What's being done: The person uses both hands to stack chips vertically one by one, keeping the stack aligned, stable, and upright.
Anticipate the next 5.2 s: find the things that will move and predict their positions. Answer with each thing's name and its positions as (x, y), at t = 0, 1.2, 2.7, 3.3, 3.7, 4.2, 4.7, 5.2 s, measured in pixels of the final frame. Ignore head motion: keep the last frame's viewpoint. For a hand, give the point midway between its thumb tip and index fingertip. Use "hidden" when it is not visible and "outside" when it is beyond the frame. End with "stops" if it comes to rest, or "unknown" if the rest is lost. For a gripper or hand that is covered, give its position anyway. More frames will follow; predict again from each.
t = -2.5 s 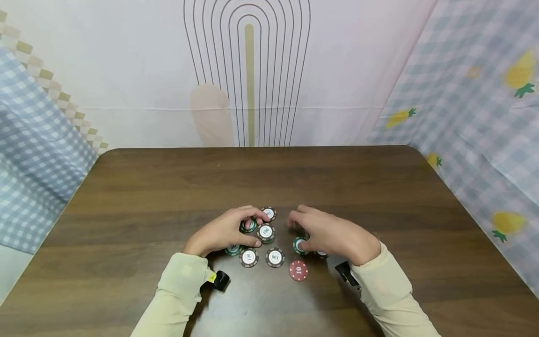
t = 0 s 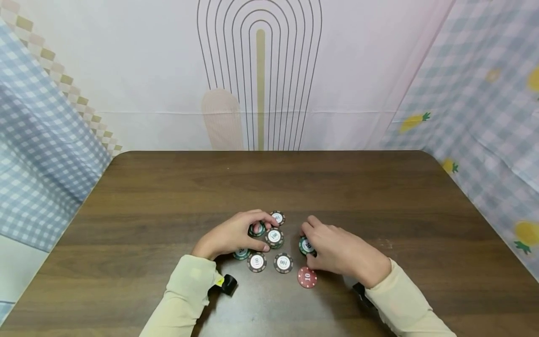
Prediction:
green poker chip: (307, 245) (288, 235) (274, 236) stops
right hand: (310, 247) (288, 236) (272, 237) (293, 237) (318, 248) (327, 255) stops

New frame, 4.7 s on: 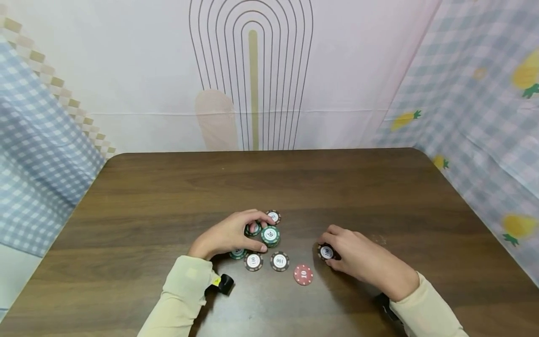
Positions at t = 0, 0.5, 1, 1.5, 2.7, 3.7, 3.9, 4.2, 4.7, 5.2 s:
dark brown poker chip: (327, 252) (327, 251) (326, 250) (322, 248) (284, 226) (271, 232) stops
right hand: (323, 254) (324, 254) (328, 253) (322, 251) (282, 227) (269, 231) (268, 231) (268, 232) (270, 232) (274, 229)

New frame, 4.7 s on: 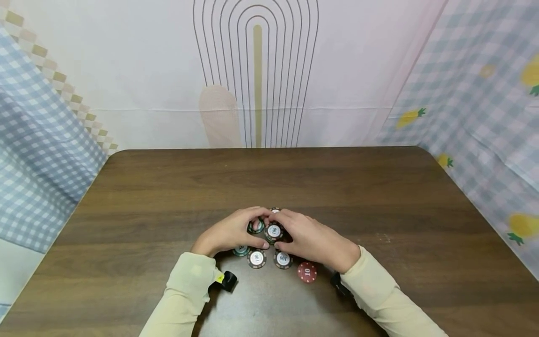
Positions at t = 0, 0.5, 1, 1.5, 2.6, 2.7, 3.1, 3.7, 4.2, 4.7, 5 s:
dark brown poker chip: (275, 212) (275, 212) (275, 212) (275, 212) (274, 214) (273, 214) (269, 214) (269, 219) (273, 227) (275, 230) (275, 231)
left hand: (275, 230) (275, 227) (269, 222) (267, 206) (278, 214) (276, 213) (270, 214) (270, 220) (274, 228) (278, 233) (276, 226)
right hand: (273, 230) (277, 227) (279, 235) stops

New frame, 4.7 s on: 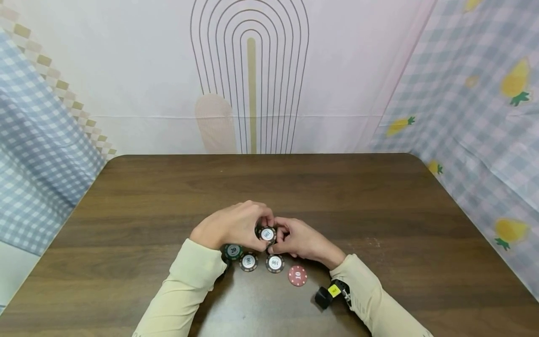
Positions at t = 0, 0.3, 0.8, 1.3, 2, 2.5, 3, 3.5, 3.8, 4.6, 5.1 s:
green poker chip: (248, 229) (248, 229) (248, 229) (248, 229) (248, 229) (248, 228) (246, 225) (247, 221) (250, 218) (260, 224) (265, 231)
left hand: (270, 237) (269, 230) (255, 218) (250, 227) (252, 229) (249, 229) (248, 229) (251, 224) (253, 223) (262, 228) (268, 232)

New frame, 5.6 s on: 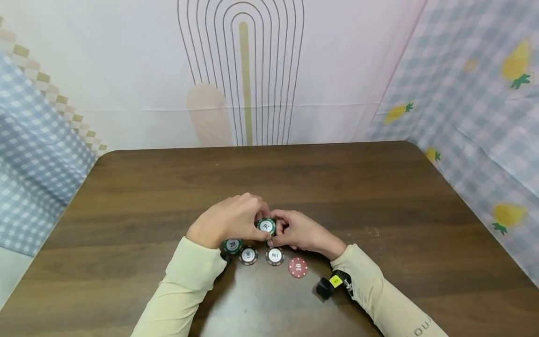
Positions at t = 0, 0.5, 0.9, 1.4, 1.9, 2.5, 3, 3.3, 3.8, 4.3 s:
green poker chip: (209, 240) (209, 240) (209, 240) (209, 240) (206, 235) (210, 235) (214, 228) (221, 227) (234, 227) (241, 225)
left hand: (268, 230) (266, 214) (242, 216) (214, 236) (211, 237) (213, 235) (216, 231) (224, 231) (237, 228) (244, 225)

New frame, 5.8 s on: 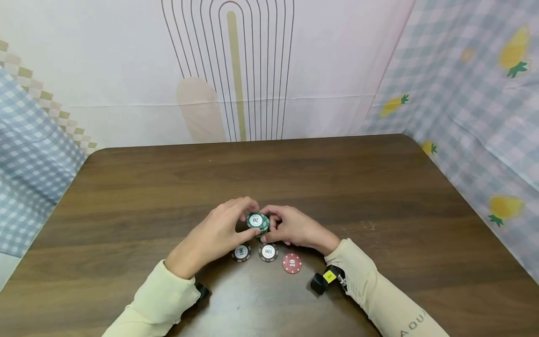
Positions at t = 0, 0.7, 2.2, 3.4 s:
left hand: (261, 221) (265, 222) (232, 230) (227, 243)

